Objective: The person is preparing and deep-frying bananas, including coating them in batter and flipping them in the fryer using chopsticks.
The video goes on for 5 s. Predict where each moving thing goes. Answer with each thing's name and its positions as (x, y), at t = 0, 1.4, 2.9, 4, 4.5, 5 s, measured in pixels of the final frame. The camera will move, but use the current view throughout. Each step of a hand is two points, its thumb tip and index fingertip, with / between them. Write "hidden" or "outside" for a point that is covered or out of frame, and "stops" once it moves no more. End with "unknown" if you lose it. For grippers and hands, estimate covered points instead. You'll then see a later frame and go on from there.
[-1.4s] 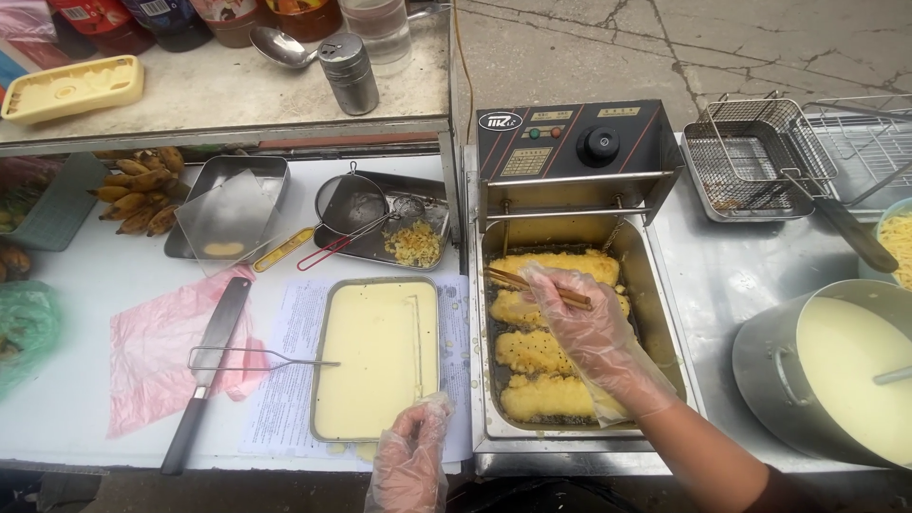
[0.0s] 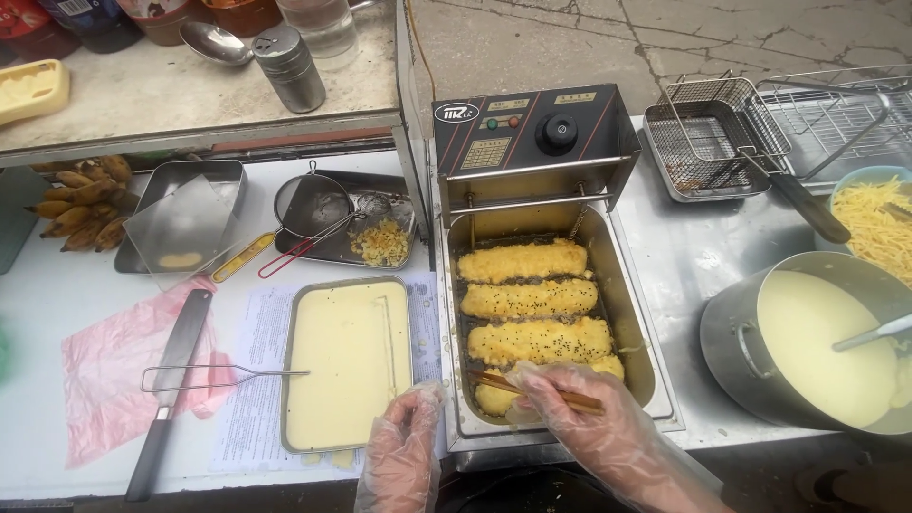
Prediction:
wooden chopsticks: (536, 392) (544, 406) (536, 379) (541, 365) (525, 380) (554, 384)
left hand: (430, 399)/(434, 393) (431, 396)/(438, 392) (426, 392)/(431, 386) (420, 394)/(428, 385) (217, 405)/(229, 411) (219, 441)/(221, 432)
right hand: (528, 382)/(513, 374) (530, 409)/(516, 409) (516, 362)/(498, 360) (522, 354)/(512, 356) (505, 373)/(495, 364) (557, 370)/(539, 370)

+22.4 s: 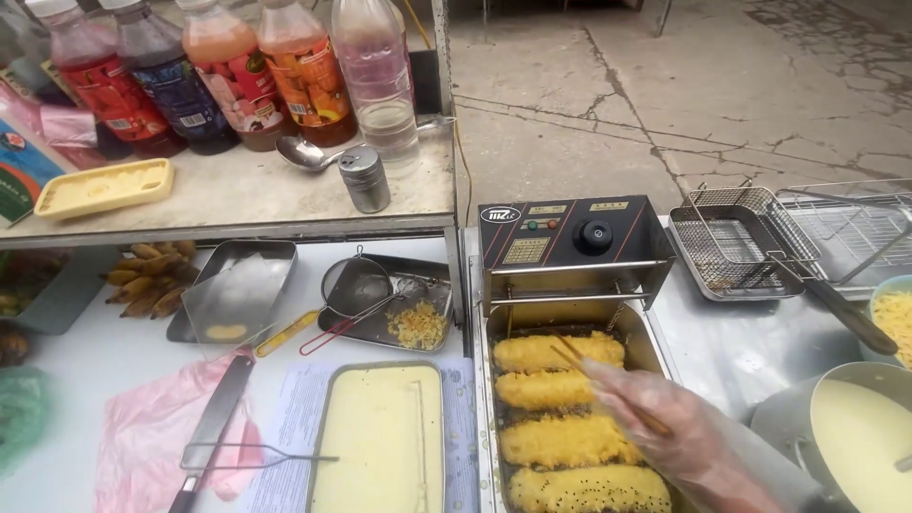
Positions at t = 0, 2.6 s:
wooden chopsticks: (610, 385) (630, 416)
left hand: (331, 471)/(310, 471) (283, 474)/(275, 460)
right hand: (612, 406)/(628, 381) (641, 403)/(606, 421)

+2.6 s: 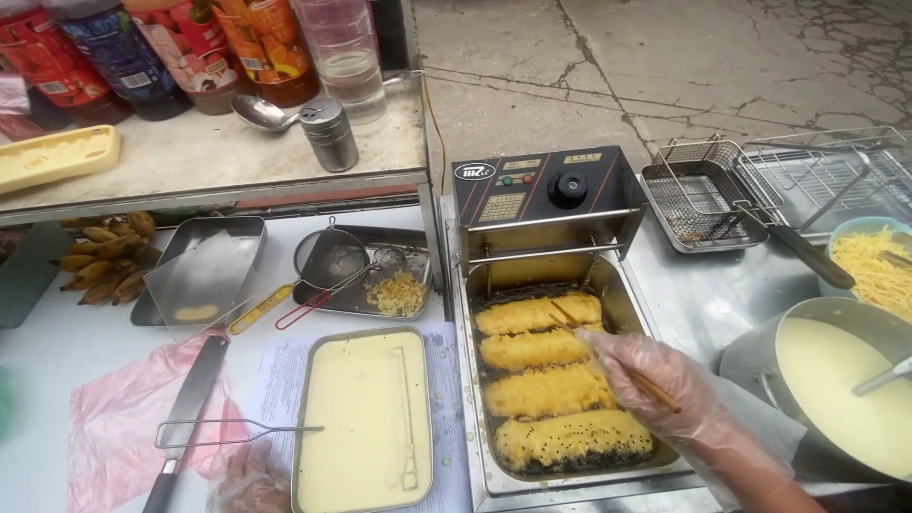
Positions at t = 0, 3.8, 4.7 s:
wooden chopsticks: (616, 359) (629, 394) (675, 365)
battered banana with sesame: (539, 349) (539, 349) (550, 334)
left hand: (271, 451)/(262, 437) (477, 448)/(469, 439) (458, 469)/(455, 458)
right hand: (625, 346)/(593, 366) (617, 380)/(601, 414) (664, 368)/(663, 336)

